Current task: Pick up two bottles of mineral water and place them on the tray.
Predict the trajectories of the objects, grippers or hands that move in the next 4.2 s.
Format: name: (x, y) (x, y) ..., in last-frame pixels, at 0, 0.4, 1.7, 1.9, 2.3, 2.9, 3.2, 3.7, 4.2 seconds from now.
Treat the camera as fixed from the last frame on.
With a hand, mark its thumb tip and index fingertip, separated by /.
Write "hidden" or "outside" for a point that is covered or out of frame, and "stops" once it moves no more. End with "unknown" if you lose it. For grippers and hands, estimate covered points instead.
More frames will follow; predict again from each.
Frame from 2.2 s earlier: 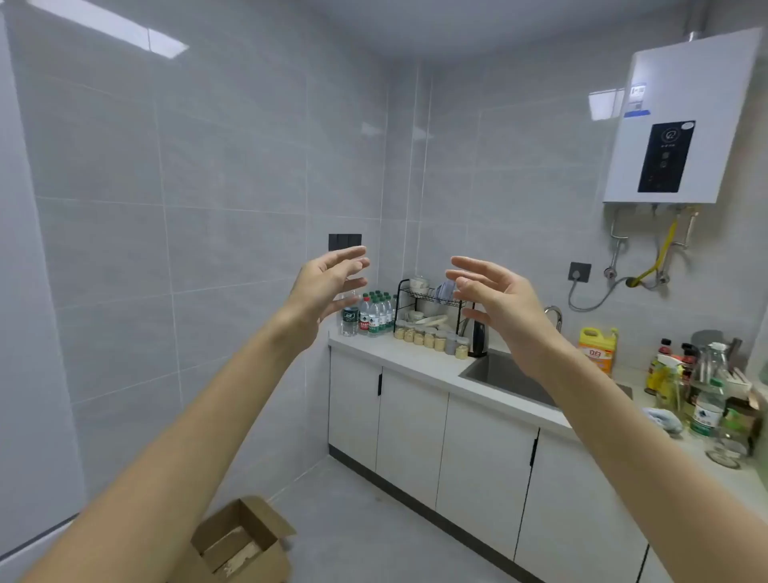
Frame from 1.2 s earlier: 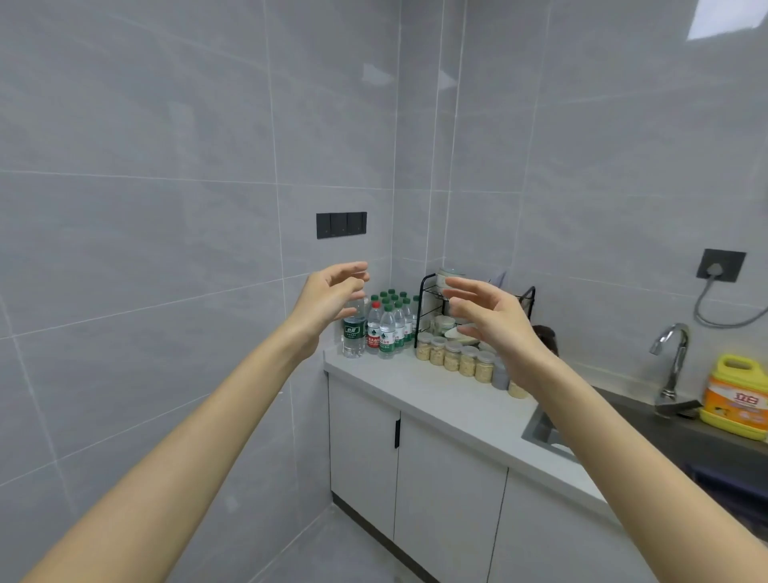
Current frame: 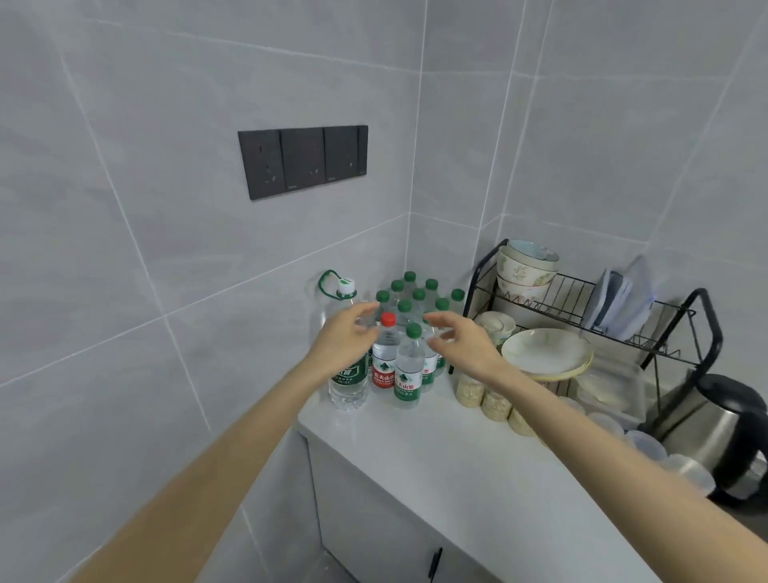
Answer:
red-capped water bottle: (385, 352) (385, 352) (426, 387) (425, 389) (424, 395) (449, 372) (493, 364) outside hidden
green-capped water bottle: (409, 364) (409, 364) (462, 391) (462, 393) (462, 393) (489, 375) (542, 380) outside hidden
left hand: (377, 328)/(381, 298) (389, 333)/(386, 305) (443, 363)/(437, 346) (442, 380)/(437, 354) (439, 404)/(426, 372) (460, 379)/(445, 351) (496, 377)/(490, 333) outside unknown
right hand: (430, 339)/(423, 314) (412, 342)/(407, 321) (466, 366)/(463, 345) (458, 386)/(466, 357) (451, 401)/(466, 370) (471, 378)/(494, 347) (512, 381)/(548, 350) outside unknown

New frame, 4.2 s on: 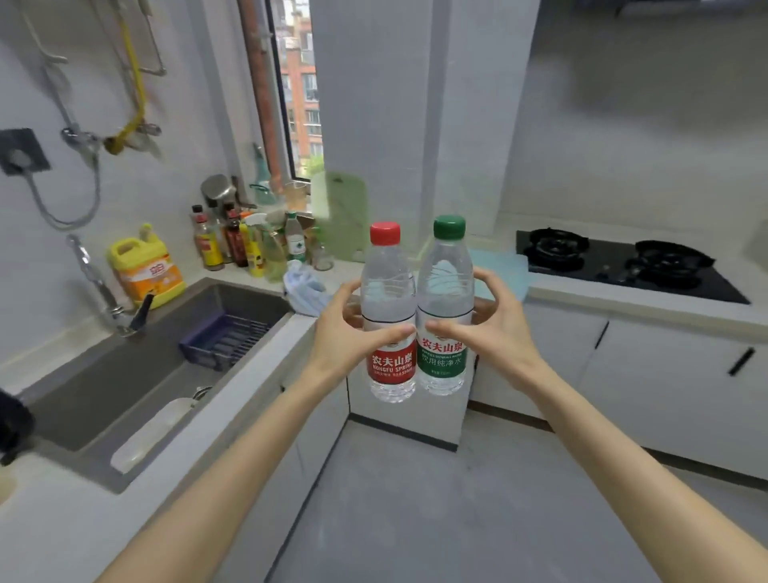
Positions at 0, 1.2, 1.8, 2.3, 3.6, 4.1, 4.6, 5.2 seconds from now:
red-capped water bottle: (389, 313) outside outside outside outside outside outside outside
green-capped water bottle: (445, 307) outside outside outside outside stops
left hand: (412, 329)/(374, 279) outside outside outside outside outside outside outside
right hand: (426, 329)/(453, 270) outside outside outside outside outside outside outside

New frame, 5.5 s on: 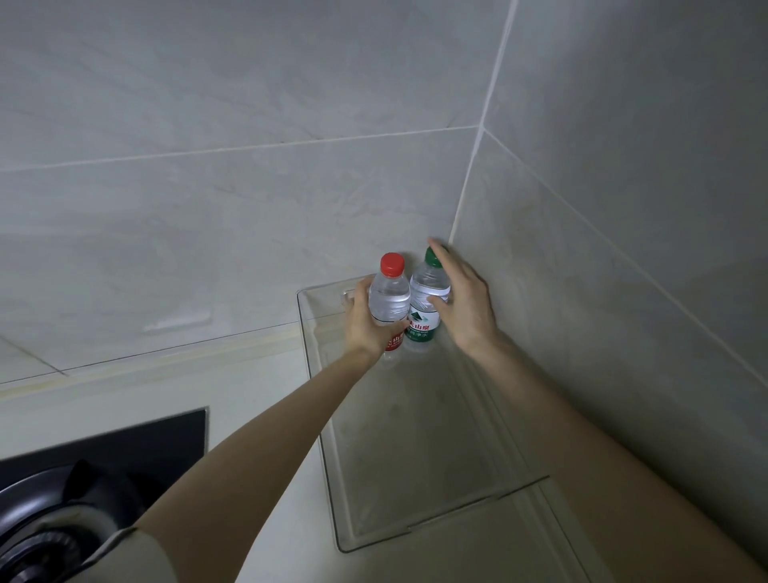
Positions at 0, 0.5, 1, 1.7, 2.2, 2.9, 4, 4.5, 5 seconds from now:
left hand: (417, 323)/(384, 278) (369, 311)/(356, 273) (75, 550)/(72, 417) unknown
right hand: (435, 302)/(433, 244) (447, 308)/(443, 255) (443, 577)/(441, 447) unknown

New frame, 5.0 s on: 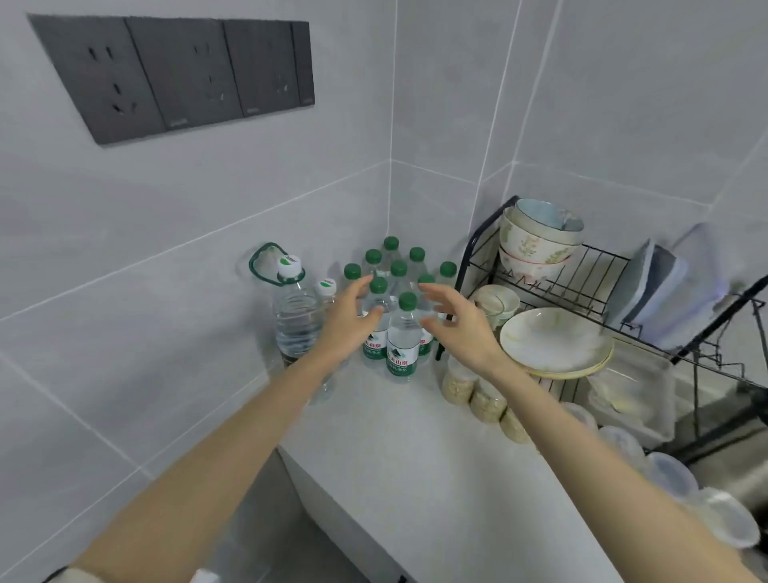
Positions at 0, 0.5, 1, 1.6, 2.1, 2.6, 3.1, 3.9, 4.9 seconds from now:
green-capped water bottle: (376, 320) (377, 318) (378, 340) (396, 454) (398, 454) (405, 442) (415, 447) outside hidden
green-capped water bottle: (403, 337) (402, 336) (410, 353) (442, 471) (448, 486) (453, 473) (462, 479) outside hidden
left hand: (382, 307)/(371, 273) (391, 297)/(381, 276) (390, 316)/(382, 291) (414, 439)/(408, 402) (409, 476)/(399, 420) (409, 496)/(394, 434) (422, 500)/(404, 437) outside unknown
right hand: (422, 318)/(421, 286) (399, 316)/(397, 294) (407, 328)/(405, 302) (441, 449)/(440, 418) (440, 504)/(463, 451) (428, 519)/(465, 471) (433, 519)/(471, 476) outside unknown

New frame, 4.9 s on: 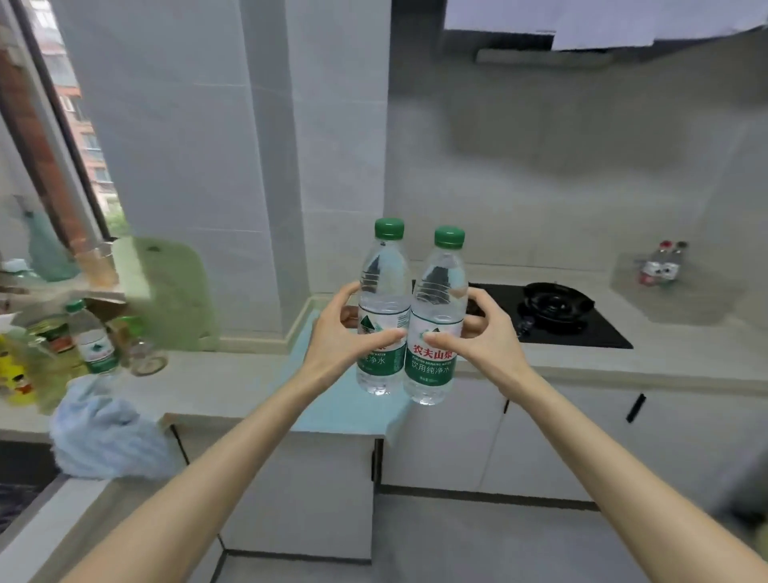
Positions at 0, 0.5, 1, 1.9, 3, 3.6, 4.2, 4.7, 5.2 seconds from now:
green-capped water bottle: (384, 308) (585, 257) (735, 255) (753, 218) (677, 259) (666, 273) stops
green-capped water bottle: (437, 316) (630, 276) outside outside (705, 259) (682, 280) (691, 272) (685, 265) (687, 265)
left hand: (404, 334)/(370, 287) (593, 280)/(582, 243) (741, 275)/(731, 242) (762, 231)/(744, 212) (685, 268)/(670, 255) (677, 279)/(658, 268) (654, 271)/(643, 257) (652, 276)/(635, 259) (653, 275)/(636, 259)
right hand: (427, 340)/(445, 295) (615, 288)/(646, 262) (765, 283)/outside outside (702, 265)/(716, 251) (683, 282)/(691, 271) (693, 262)/(692, 256) (687, 254)/(684, 250) (692, 250)/(686, 242)

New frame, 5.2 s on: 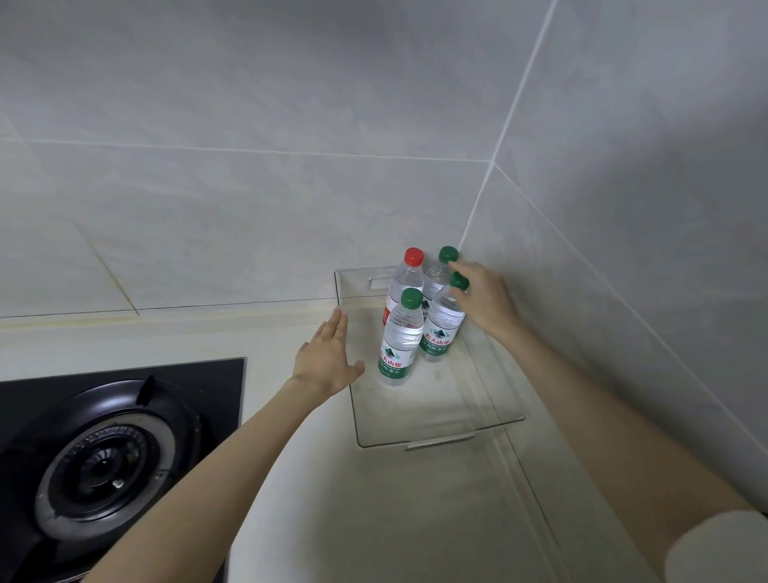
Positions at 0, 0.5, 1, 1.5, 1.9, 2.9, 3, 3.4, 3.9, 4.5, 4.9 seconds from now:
green-capped water bottle: (401, 337) (393, 334) (366, 295) (370, 299) (370, 299) (370, 299) (370, 299) (370, 299) hidden hidden hidden
left hand: (362, 359)/(340, 307) (360, 360)/(341, 309) (361, 359)/(342, 308) (357, 341)/(340, 303) (317, 295)/(318, 267) outside unknown
right hand: (453, 287)/(449, 261) (396, 311)/(391, 300) (371, 272)/(359, 257) (376, 267)/(367, 233) (392, 250)/(378, 219) outside unknown

